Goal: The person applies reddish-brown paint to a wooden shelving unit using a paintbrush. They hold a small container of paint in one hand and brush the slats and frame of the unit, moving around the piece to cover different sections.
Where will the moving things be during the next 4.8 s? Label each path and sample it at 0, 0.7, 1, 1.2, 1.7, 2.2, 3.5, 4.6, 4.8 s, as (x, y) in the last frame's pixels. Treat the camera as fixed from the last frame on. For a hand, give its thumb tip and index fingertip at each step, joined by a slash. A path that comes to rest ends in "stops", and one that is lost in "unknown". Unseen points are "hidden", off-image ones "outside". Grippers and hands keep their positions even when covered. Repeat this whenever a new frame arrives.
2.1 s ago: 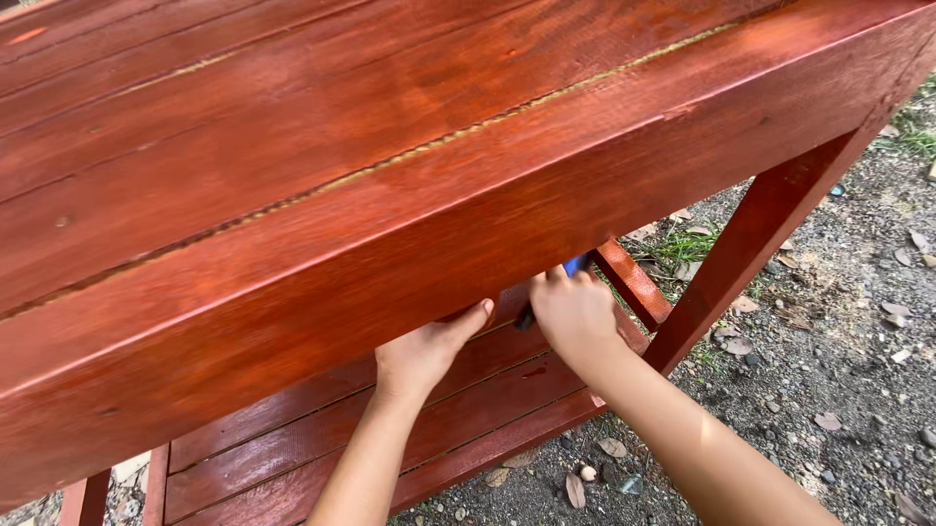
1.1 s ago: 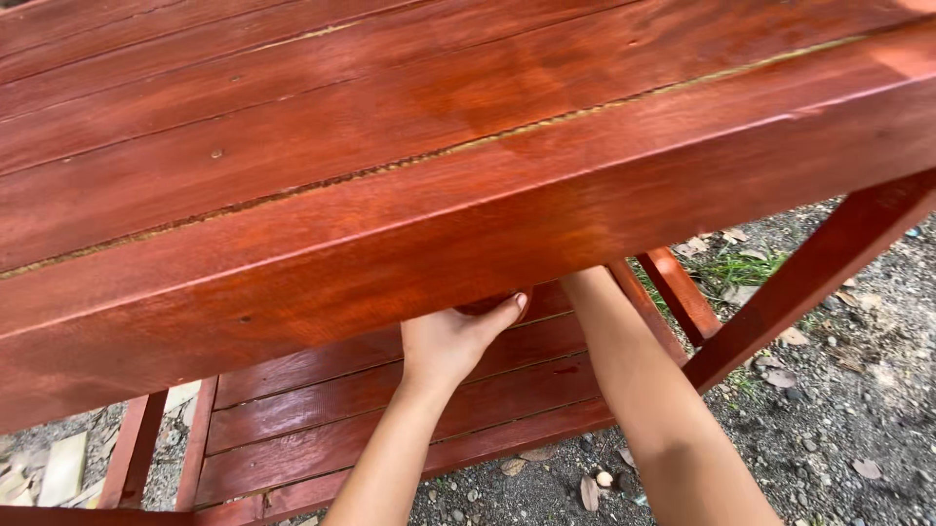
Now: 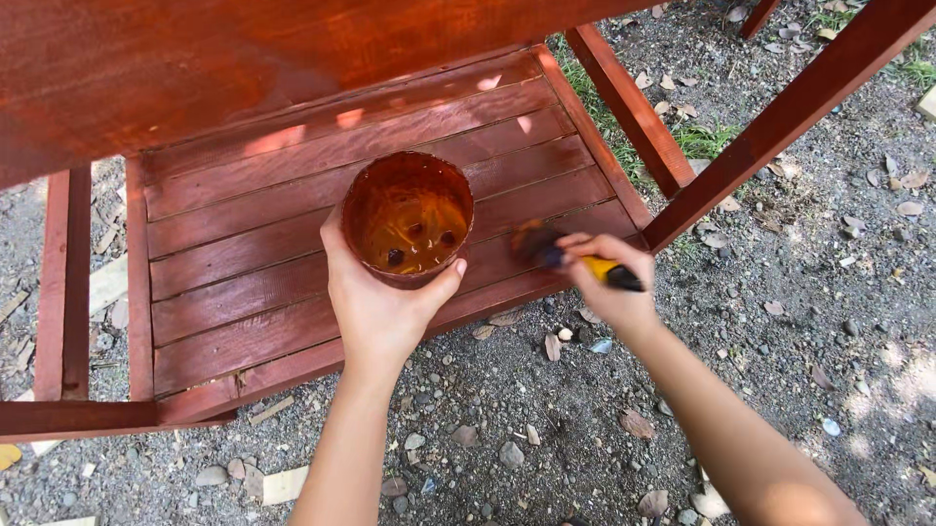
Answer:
red-stained plastic paint cup: (408, 218) (424, 214) (420, 215) (422, 215) (387, 199) (430, 195) (428, 195) (387, 217) (380, 220)
paintbrush with blue and yellow handle: (581, 260) (560, 269) (616, 250) (510, 296) (551, 271) (573, 165) (527, 167) hidden hidden
left hand: (457, 262)/(357, 198) (474, 257)/(378, 191) (473, 255)/(379, 192) (470, 256)/(376, 193) (444, 236)/(348, 183) (476, 227)/(385, 160) (470, 213)/(386, 159) (431, 199)/(406, 175) (417, 208)/(380, 176)
right hand: (585, 256)/(582, 250) (550, 277)/(549, 271) (592, 249)/(592, 244) (515, 290)/(511, 287) (535, 271)/(537, 262) (564, 171)/(581, 147) (517, 176)/(512, 158) (487, 126)/(496, 112) (475, 134)/(483, 119)

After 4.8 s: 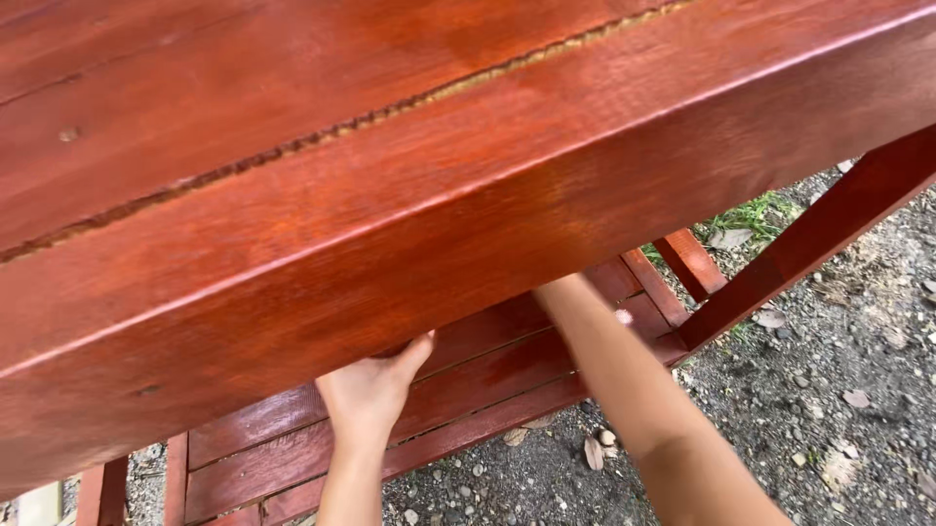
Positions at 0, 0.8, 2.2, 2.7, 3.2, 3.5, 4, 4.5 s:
red-stained plastic paint cup: (389, 349) (272, 404) (395, 395) (410, 374) (416, 363) (428, 358) (403, 360) (417, 352)
paintbrush with blue and yellow handle: hidden hidden (626, 272) (583, 305) (593, 284) (596, 276) (499, 311) (482, 390)
left hand: (426, 333)/(388, 303) (330, 389)/(225, 372) (453, 434)/(358, 372) (469, 418)/(378, 348) (471, 396)/(387, 335) (481, 398)/(394, 330) (468, 402)/(373, 335) (475, 394)/(380, 331)
right hand: (492, 230)/(500, 214) (488, 271)/(502, 252) (624, 309)/(630, 269) (601, 312)/(605, 278) (597, 292)/(599, 265) (602, 293)/(607, 268) (502, 340)/(509, 302) (515, 384)/(505, 339)

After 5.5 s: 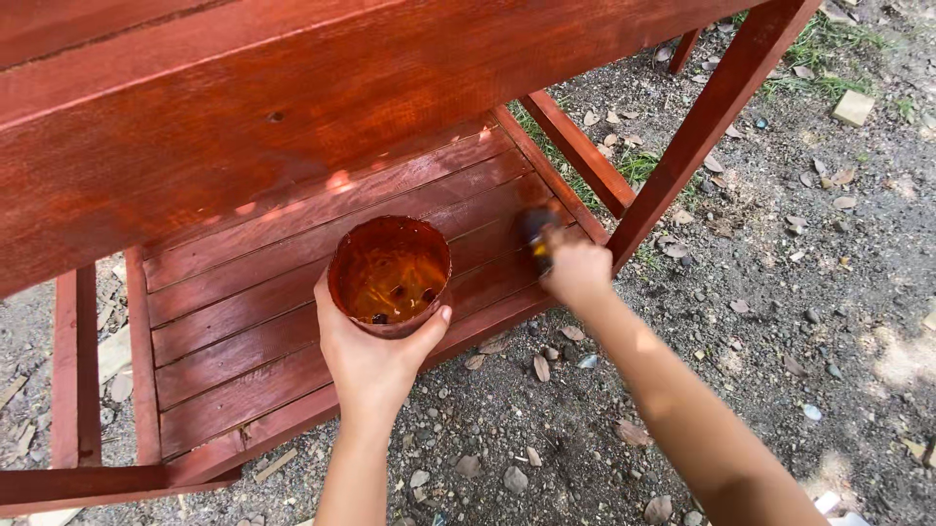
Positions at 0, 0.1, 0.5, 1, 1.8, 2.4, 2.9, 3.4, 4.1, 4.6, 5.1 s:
red-stained plastic paint cup: (389, 276) (389, 280) (417, 279) (406, 259) (248, 317) (176, 345) (193, 348) (220, 323) (327, 287) (357, 273) (320, 291)
paintbrush with blue and yellow handle: (538, 243) (549, 216) (538, 246) (520, 280) (595, 242) (319, 378) (594, 237) (431, 329) (566, 254) (559, 248) (459, 228)
left hand: (444, 308)/(350, 256) (444, 312)/(353, 259) (463, 310)/(380, 254) (458, 292)/(370, 238) (319, 334)/(210, 309) (261, 357)/(120, 342) (271, 359)/(148, 344) (299, 339)/(171, 316) (383, 311)/(292, 277) (410, 301)/(332, 264) (384, 317)/(295, 282)
right hand: (541, 280)/(543, 235) (548, 242)/(557, 214) (548, 271)/(543, 236) (537, 302)/(526, 267) (574, 249)/(580, 240) (313, 388)/(318, 378) (594, 260)/(600, 227) (428, 367)/(423, 321) (555, 267)/(560, 247) (540, 254)/(541, 228) (467, 206)/(467, 210)

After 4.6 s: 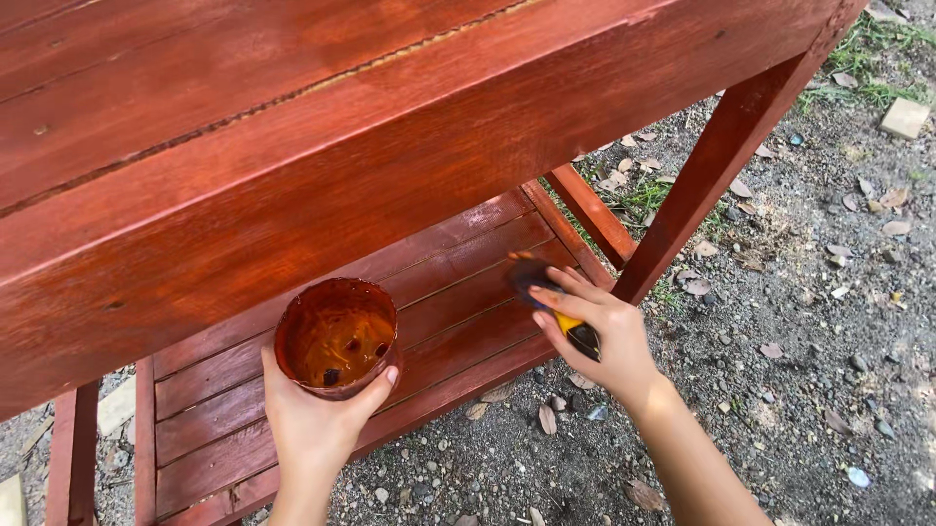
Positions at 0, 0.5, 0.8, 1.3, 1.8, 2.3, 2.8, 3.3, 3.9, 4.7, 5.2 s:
red-stained plastic paint cup: (338, 338) (296, 361) (312, 399) outside outside outside hidden outside outside outside outside
paintbrush with blue and yellow handle: (556, 304) (459, 270) (361, 251) (156, 346) (289, 345) outside hidden outside (5, 386) outside (51, 455)
left hand: (393, 366)/(313, 328) (363, 387)/(272, 352) (356, 426)/(257, 381) outside outside outside unknown
right hand: (536, 310)/(536, 282) (466, 248)/(469, 250) (351, 241)/(355, 236) (135, 311)/(155, 324) (250, 347)/(297, 335) outside unknown

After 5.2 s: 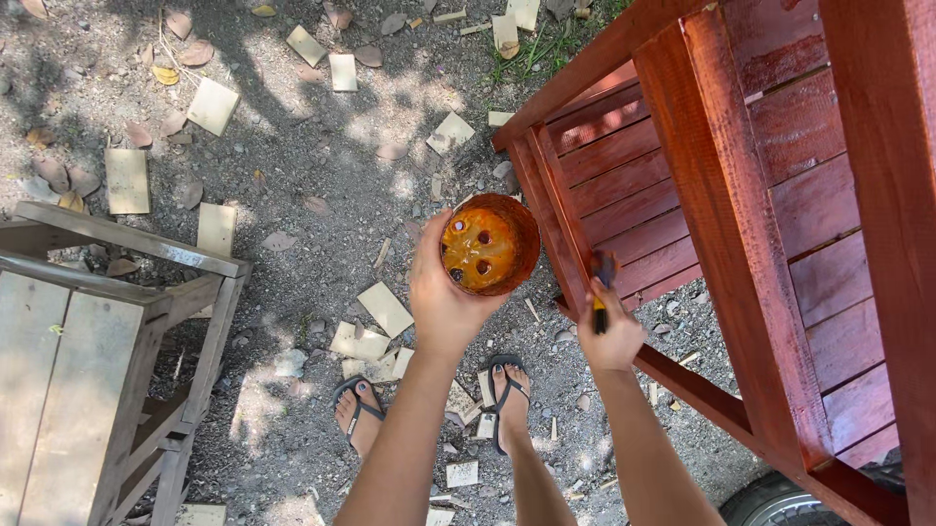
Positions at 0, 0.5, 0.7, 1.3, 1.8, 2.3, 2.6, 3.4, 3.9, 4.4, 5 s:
red-stained plastic paint cup: (488, 245) (486, 239) (475, 230) (462, 260) (426, 288) (115, 402) hidden hidden hidden hidden hidden
paintbrush with blue and yellow handle: (601, 292) (581, 260) (519, 163) (616, 334) (424, 312) hidden hidden hidden hidden hidden hidden
left hand: (510, 283)/(446, 212) (514, 277)/(444, 207) (503, 270)/(431, 203) (481, 286)/(428, 219) (423, 302)/(389, 261) (336, 380)/(123, 211) unknown
right hand: (589, 282)/(591, 263) (564, 259)/(563, 241) (515, 218)/(515, 178) (657, 342)/(641, 315) (408, 299)/(426, 270) (365, 215)/(428, 239) unknown

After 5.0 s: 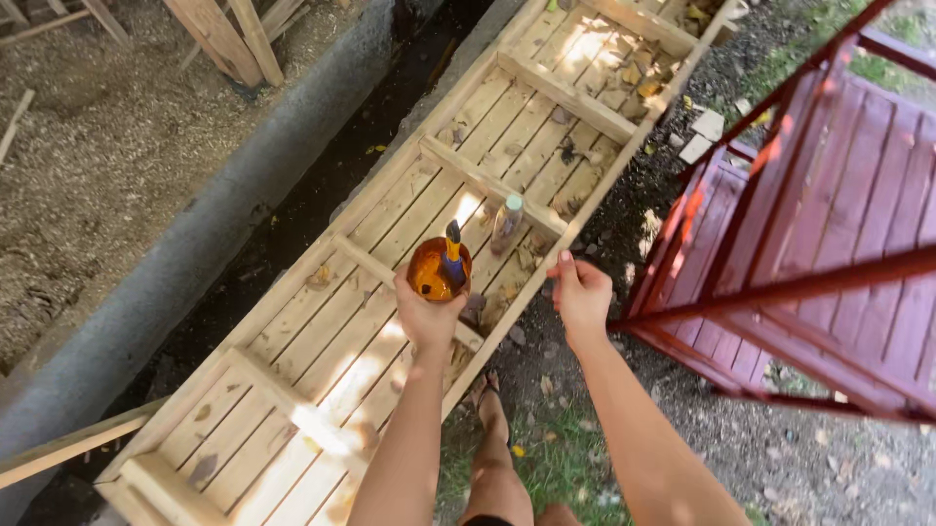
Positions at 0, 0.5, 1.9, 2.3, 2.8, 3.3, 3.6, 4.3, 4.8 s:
red-stained plastic paint cup: (439, 270) (452, 250) (441, 230) stops
paintbrush with blue and yellow handle: (453, 256) (463, 238) (448, 215) stops
clear glass bottle: (506, 225) (506, 225) (454, 277) (439, 286) (423, 307) (424, 307) (425, 302) (429, 297) (434, 289)
small metal bottle cap: (513, 202) (513, 202) hidden hidden (467, 220) (484, 222) (487, 227) (488, 231) (468, 241)
left hand: (469, 284)/(417, 258) (474, 271)/(425, 252) (469, 291)/(439, 264) (451, 303)/(424, 276) (438, 312)/(423, 305) (440, 308)/(423, 306) (443, 305)/(427, 303) (450, 303)/(429, 302) (457, 304)/(432, 305)
right hand: (562, 255)/(550, 275) (531, 227)/(533, 217) (460, 241)/(471, 230) (445, 250)/(450, 238) (473, 236)/(459, 216) (489, 239)/(478, 218) (491, 244)/(480, 224) (493, 248)/(481, 228) (475, 251)/(464, 238)

